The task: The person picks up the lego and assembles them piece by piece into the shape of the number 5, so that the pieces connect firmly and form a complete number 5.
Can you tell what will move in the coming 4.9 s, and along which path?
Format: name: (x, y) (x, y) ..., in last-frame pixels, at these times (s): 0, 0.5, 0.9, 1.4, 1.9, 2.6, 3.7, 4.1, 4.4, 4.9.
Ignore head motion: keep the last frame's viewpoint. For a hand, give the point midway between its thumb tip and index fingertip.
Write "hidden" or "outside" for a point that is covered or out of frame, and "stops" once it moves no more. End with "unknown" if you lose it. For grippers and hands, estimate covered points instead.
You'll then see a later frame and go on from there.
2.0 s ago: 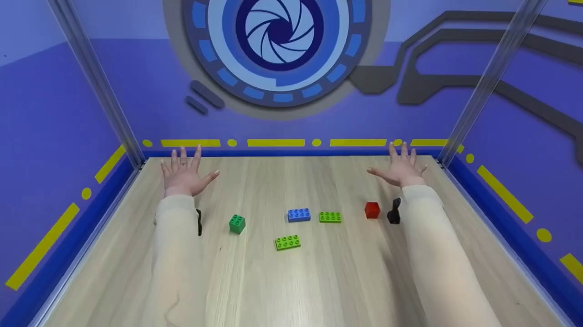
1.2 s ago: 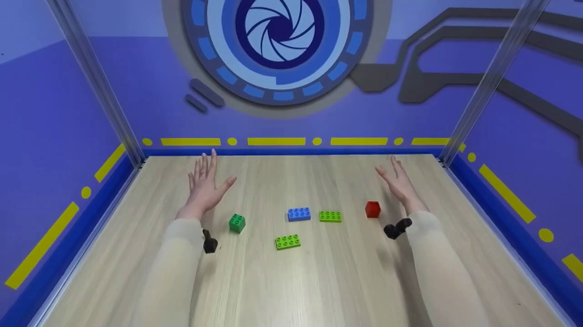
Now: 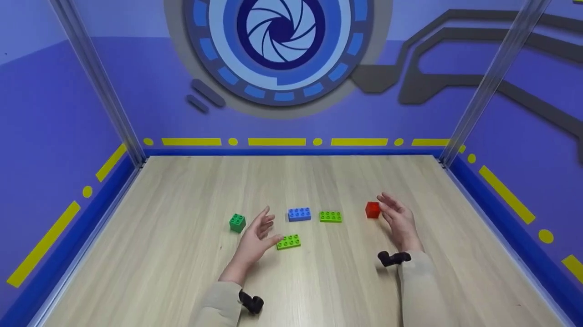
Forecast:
red square brick: (373, 210) (373, 210) (373, 210) (372, 210) (369, 209) (332, 210) (295, 233) stops
left hand: (278, 224) (281, 233) (283, 239) stops
right hand: (384, 201) (380, 209) (380, 209) (378, 211) (375, 210) (337, 213) (299, 235) stops

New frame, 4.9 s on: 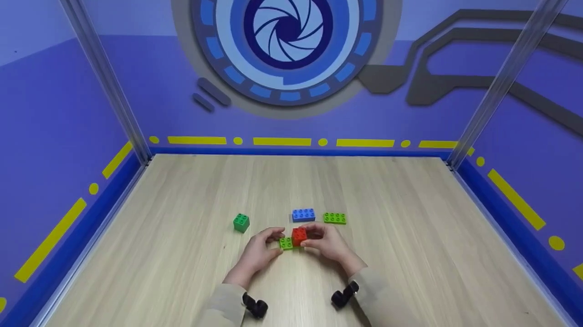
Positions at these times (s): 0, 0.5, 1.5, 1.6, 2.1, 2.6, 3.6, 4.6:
red square brick: (299, 236) (299, 236) (299, 236) (298, 237) (300, 237) (306, 239) stops
lime green flat brick: (291, 243) (291, 243) (290, 243) (290, 243) (292, 243) (297, 245) (301, 248) (301, 249)
left hand: (287, 242) (287, 242) (287, 243) (287, 243) (288, 243) (293, 245) (297, 244) (298, 214)
right hand: (304, 239) (303, 240) (303, 240) (303, 240) (304, 241) (309, 244) (313, 247) (313, 247)

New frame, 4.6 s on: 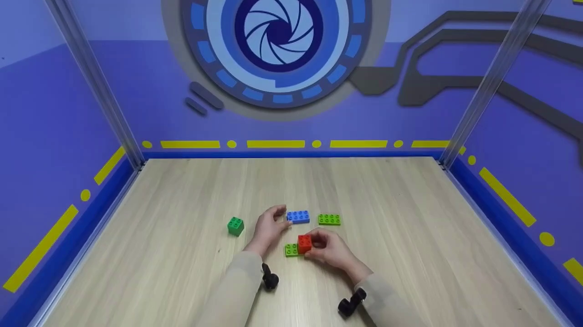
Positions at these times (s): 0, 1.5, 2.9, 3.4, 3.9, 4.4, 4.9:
blue rectangular brick: (298, 217) (286, 219) (298, 237) stops
left hand: (292, 217) (282, 223) (293, 239) stops

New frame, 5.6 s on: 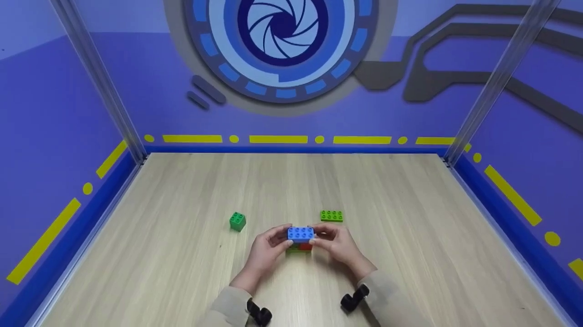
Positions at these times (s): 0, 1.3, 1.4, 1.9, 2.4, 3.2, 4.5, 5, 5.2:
dark green square brick: (238, 221) (238, 221) (238, 221) (238, 221) (238, 221) (238, 221) (236, 220) (244, 217) (249, 215)
left hand: (295, 235) (294, 235) (294, 235) (293, 235) (290, 232) (260, 217) (240, 222) (247, 219) (251, 219)

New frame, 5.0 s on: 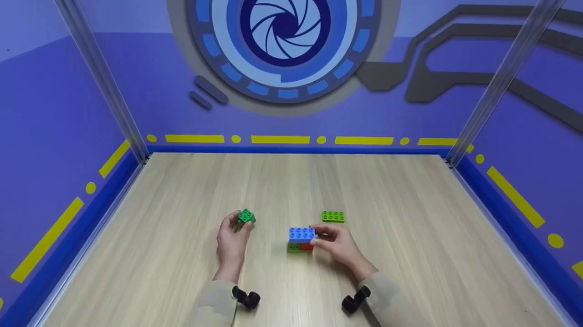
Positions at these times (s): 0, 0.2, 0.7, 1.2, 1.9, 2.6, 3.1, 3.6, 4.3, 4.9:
dark green square brick: (246, 217) (251, 215) (265, 219) (277, 218) (294, 225) stops
left hand: (248, 220) (253, 219) (266, 219) (279, 220) (296, 224) (297, 226) stops

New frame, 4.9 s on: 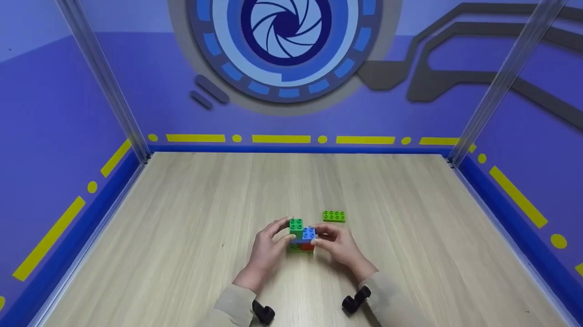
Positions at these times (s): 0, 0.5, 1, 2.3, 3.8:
right hand: (314, 237) (314, 237) (314, 237) (314, 237) (323, 226)

